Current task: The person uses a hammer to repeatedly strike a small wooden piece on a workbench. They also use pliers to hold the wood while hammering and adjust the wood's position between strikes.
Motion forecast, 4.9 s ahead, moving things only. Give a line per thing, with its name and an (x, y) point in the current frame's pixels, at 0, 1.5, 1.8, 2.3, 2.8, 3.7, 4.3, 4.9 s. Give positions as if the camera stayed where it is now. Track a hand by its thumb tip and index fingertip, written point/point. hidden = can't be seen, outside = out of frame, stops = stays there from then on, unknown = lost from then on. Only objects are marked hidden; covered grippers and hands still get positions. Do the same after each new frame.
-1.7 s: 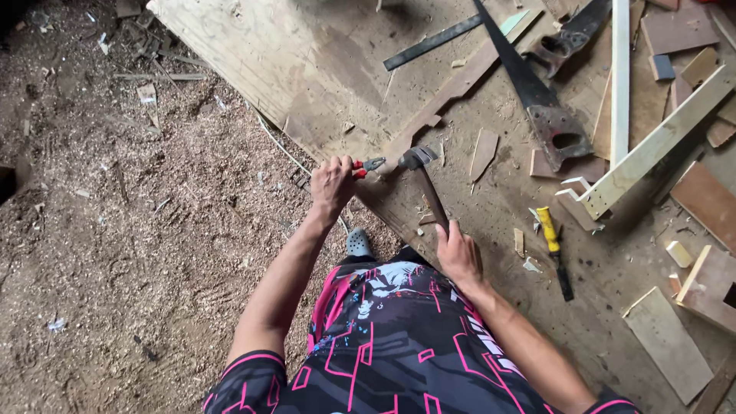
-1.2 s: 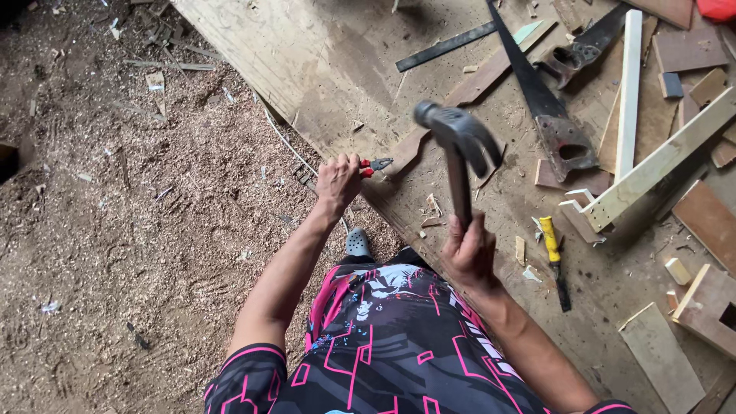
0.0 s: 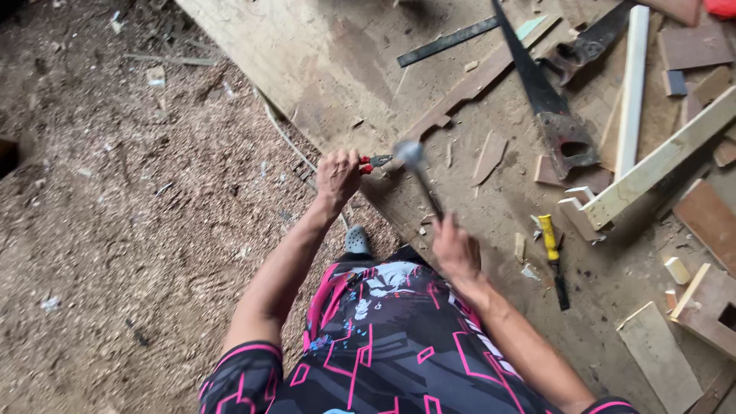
claw hammer with wooden handle: (423, 184) (449, 194) (439, 199) stops
red-handled pliers: (369, 163) (368, 170) (366, 173) (369, 170) (368, 173) (370, 175) (376, 185) (386, 185)
left hand: (360, 162)/(348, 160) (351, 183)/(351, 177) (352, 180)/(351, 177) (353, 183)/(353, 179) (354, 189)/(353, 181) (366, 193)/(361, 200) (381, 198)/(374, 200) (394, 202)/(390, 203)
right hand: (434, 220)/(445, 214) (455, 237)/(456, 244) (449, 238)/(452, 244) (448, 237)/(451, 243) (445, 238)/(448, 245) stops

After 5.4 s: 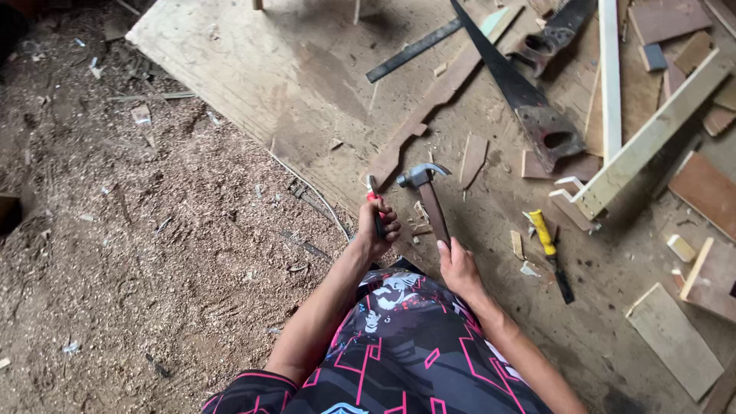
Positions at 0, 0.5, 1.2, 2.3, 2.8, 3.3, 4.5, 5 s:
red-handled pliers: (374, 197) (374, 202) (346, 183) (361, 194) (361, 195) (363, 195) (357, 190) (370, 191)
left hand: (386, 208)/(382, 211) (382, 215)/(375, 217) (341, 191)/(328, 186) (361, 217)/(354, 207) (359, 200)/(352, 206) (360, 193)/(355, 204) (357, 205)/(353, 207) (376, 205)/(377, 210)

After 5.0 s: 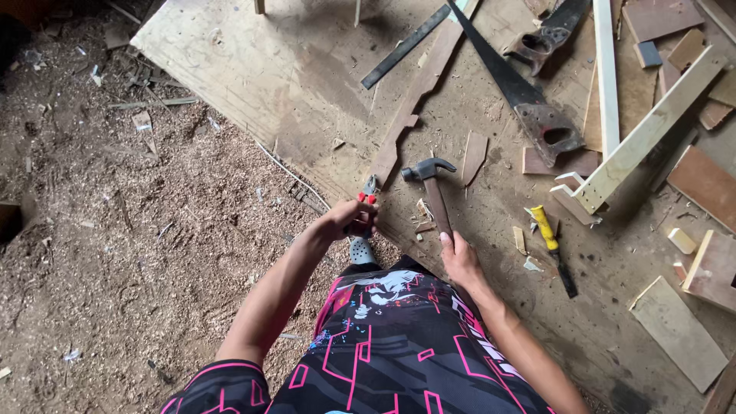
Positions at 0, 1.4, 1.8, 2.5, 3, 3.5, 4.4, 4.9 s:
claw hammer with wooden handle: (436, 200) (468, 184) (477, 188) (447, 202) (464, 205) (477, 212) (470, 209) (470, 206)
red-handled pliers: (368, 195) (362, 213) (364, 195) (357, 166) (357, 166) (360, 173) stops
long notched wooden piece with pale green tip: (424, 85) (477, 82) (477, 82) (477, 82) (460, 83) (486, 110) (448, 114) (447, 113)
left hand: (374, 209)/(375, 214) (368, 212)/(362, 213) (364, 189)/(358, 189) (354, 170)/(342, 163) (385, 195)/(365, 182) (434, 226)/(408, 213) (397, 224)/(410, 227) (401, 226)/(395, 233)
right hand: (443, 235)/(446, 246) (466, 198)/(466, 212) (476, 196)/(480, 211) (452, 221)/(455, 233) (475, 236)/(489, 229) (491, 239)/(505, 233) (482, 236)/(503, 231) (483, 233)/(491, 231)

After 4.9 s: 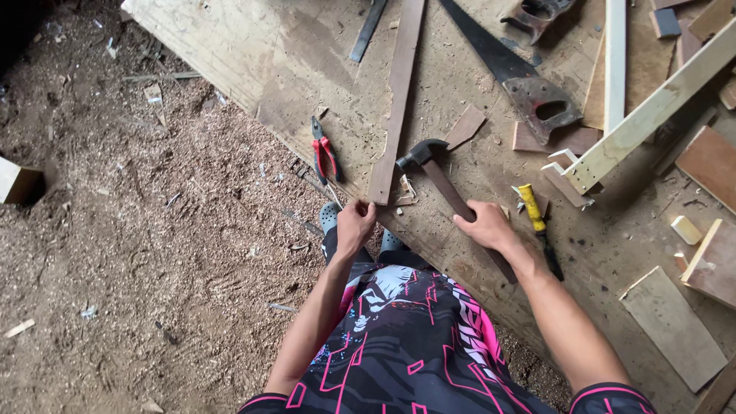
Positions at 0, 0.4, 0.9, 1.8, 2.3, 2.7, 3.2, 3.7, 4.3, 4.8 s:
claw hammer with wooden handle: (444, 187) (437, 188) (423, 191) (423, 181) (423, 198) (439, 165) (440, 168) (416, 182) (420, 164) (421, 198)
long notched wooden piece with pale green tip: (399, 86) (400, 79) stops
left hand: (372, 204)/(367, 211) (368, 197)/(370, 207) (373, 192)/(371, 211) (374, 189)/(371, 206) (365, 194)/(371, 207) (361, 195)/(370, 206) (356, 194)/(364, 205) stops
right hand: (453, 216)/(465, 215) (454, 217)/(461, 218) (446, 215)/(453, 215) (445, 210)/(453, 210) (448, 218)/(452, 219) (452, 214)/(460, 212) (458, 208)/(469, 208) (437, 218)/(449, 216) (442, 212)/(453, 205) (448, 227)/(455, 227)

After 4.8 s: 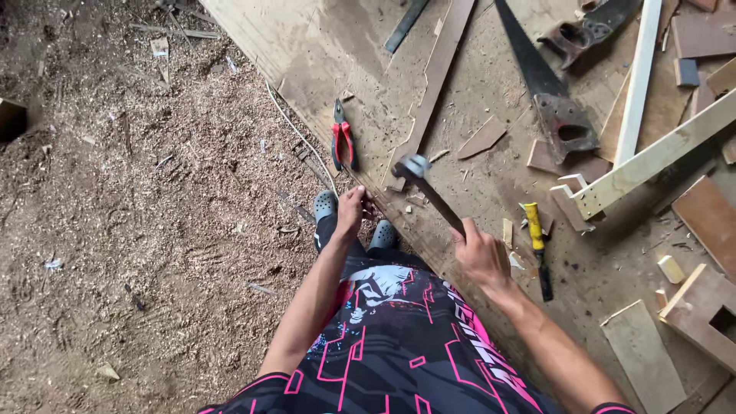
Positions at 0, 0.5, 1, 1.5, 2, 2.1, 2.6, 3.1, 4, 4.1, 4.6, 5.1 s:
claw hammer with wooden handle: (434, 198) (435, 189) (429, 202) (461, 196) (468, 198) (469, 199) (471, 203) (469, 204) (474, 200) (472, 200) (463, 215) (466, 220)
long notched wooden piece with pale green tip: (437, 71) (437, 71) (437, 71) (438, 79) (430, 77) (429, 77) (430, 80) (431, 80) (445, 76) (442, 72) (443, 77) (439, 86)
left hand: (361, 185)/(370, 197) (360, 186)/(369, 197) (365, 186)/(363, 194) (399, 196)/(384, 184) (396, 197)/(380, 180) (397, 195)/(380, 181) (391, 183)/(379, 182) (390, 182)/(375, 175) (410, 183)/(384, 169) (403, 179)/(380, 171) (411, 161)/(392, 139) (412, 158)/(400, 148)
right hand: (457, 229)/(463, 230) (450, 219)/(457, 223) (444, 231)/(453, 231) (465, 228)/(471, 231) (469, 229)/(475, 234) (470, 230)/(476, 235) (471, 230)/(475, 235) (469, 230)/(474, 234) (471, 228)/(476, 235) (469, 228)/(475, 237) (455, 237)/(464, 245) (458, 242)/(472, 246)

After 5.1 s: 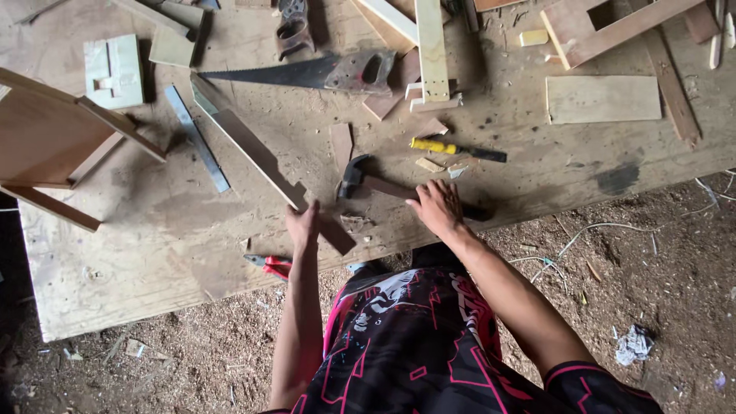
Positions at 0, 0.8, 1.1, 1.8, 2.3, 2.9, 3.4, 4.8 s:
claw hammer with wooden handle: (391, 189) (406, 161) stops
long notched wooden piece with pale green tip: (259, 158) (302, 126) (309, 135) (328, 118) (328, 118) (303, 163) (305, 171) (253, 211)
small thin nail: hidden hidden hidden hidden (448, 110) (414, 173) (375, 201) (355, 185)
left hand: (316, 199)/(304, 202) (342, 189)/(337, 198) (347, 198)/(332, 212) (425, 112)/(411, 105) (416, 142)/(404, 131) (342, 204)/(303, 201) (321, 226)/(299, 213) (207, 267)/(197, 239)
right hand: (408, 202)/(420, 190) (470, 65)/(473, 68) (451, 41)/(455, 42) (440, 87)/(444, 71) (455, 107)/(455, 111) (403, 178)/(404, 178) (375, 203)/(381, 199) (367, 178)/(364, 177)

